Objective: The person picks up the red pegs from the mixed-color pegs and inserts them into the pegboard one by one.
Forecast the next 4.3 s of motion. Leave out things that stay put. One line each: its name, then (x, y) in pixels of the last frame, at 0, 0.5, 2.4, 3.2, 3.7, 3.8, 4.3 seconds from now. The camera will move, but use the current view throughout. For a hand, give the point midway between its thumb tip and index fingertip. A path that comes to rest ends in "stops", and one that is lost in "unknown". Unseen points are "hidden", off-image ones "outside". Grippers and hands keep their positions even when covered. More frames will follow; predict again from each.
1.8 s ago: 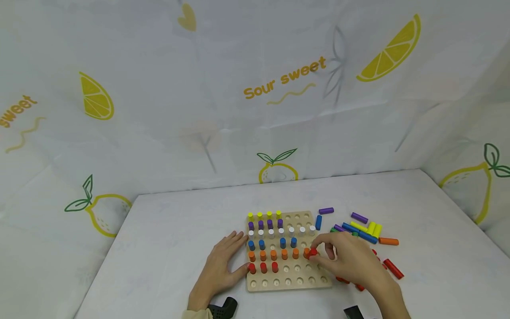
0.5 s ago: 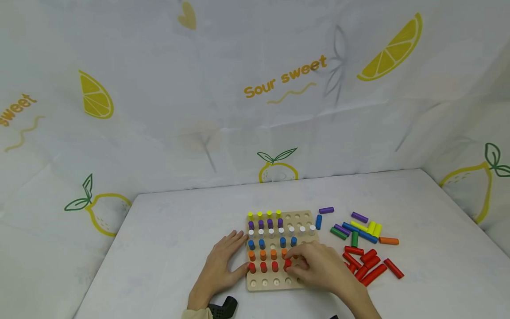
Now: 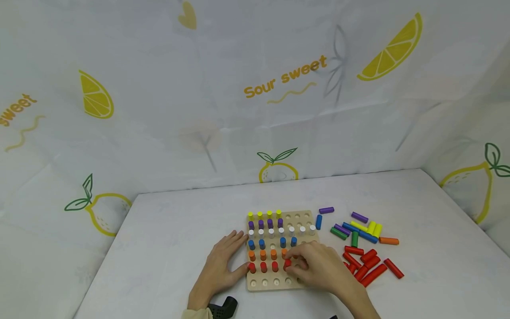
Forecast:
red peg: (347, 265) (347, 265) (347, 265) (342, 269) (339, 258) stops
right hand: (292, 270) (291, 270) (339, 272) (343, 279) (337, 264) stops

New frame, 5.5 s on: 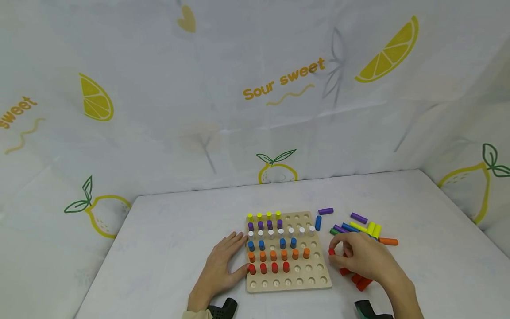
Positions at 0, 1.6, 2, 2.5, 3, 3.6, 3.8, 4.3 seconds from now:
red peg: (332, 253) (300, 261) (297, 264) stops
right hand: (337, 259) (302, 266) (300, 269) (300, 268) (301, 270) (299, 271) (300, 270) (320, 260)

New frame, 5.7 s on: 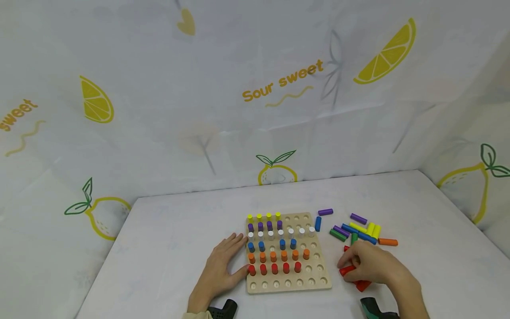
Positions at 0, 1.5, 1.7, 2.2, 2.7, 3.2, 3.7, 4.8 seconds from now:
red peg: (347, 270) (330, 258) (322, 258) (310, 264) stops
right hand: (347, 277) (335, 264) (327, 263) (315, 267) (313, 269) (314, 269) (343, 258) (352, 262)

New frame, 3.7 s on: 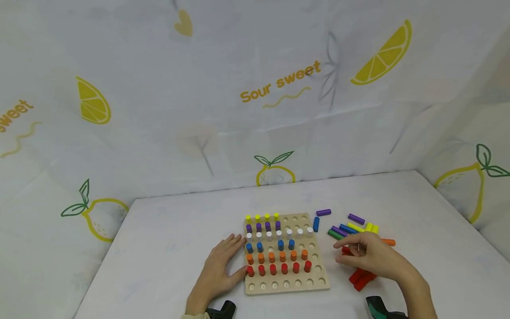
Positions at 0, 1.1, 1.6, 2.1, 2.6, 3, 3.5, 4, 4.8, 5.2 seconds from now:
red peg: hidden (345, 257) (342, 258) (340, 255) (331, 255) (323, 258) (320, 264) stops
right hand: (341, 258) (350, 262) (346, 265) (343, 261) (338, 261) (329, 264) (326, 268) (325, 270) (331, 265) (343, 258)

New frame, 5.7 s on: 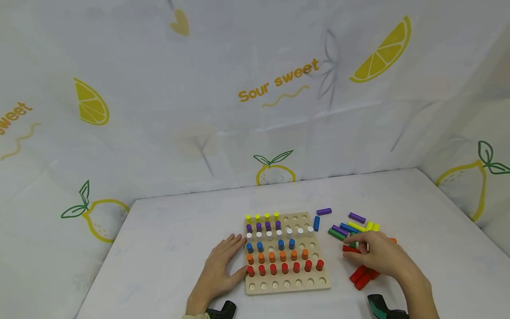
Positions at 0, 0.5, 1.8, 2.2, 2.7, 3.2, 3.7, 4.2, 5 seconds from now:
red peg: (351, 250) (351, 250) (338, 250) (331, 257) (327, 272) (324, 277) stops
right hand: (349, 254) (351, 256) (342, 257) (337, 260) (335, 274) (331, 278) (331, 280) (335, 275) (370, 260)

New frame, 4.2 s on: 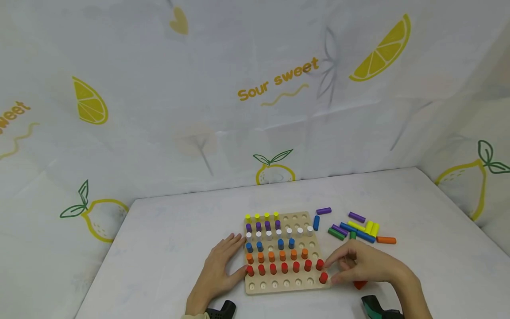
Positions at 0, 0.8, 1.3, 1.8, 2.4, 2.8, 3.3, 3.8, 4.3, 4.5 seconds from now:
red peg: hidden (366, 256) (366, 256) (363, 255) (363, 254) (363, 254) (361, 252) (355, 251) (346, 251) (338, 252)
right hand: (335, 275) (370, 260) (372, 255) (365, 255) (362, 256) (361, 257) (361, 257) (360, 255) (352, 255) (345, 256)

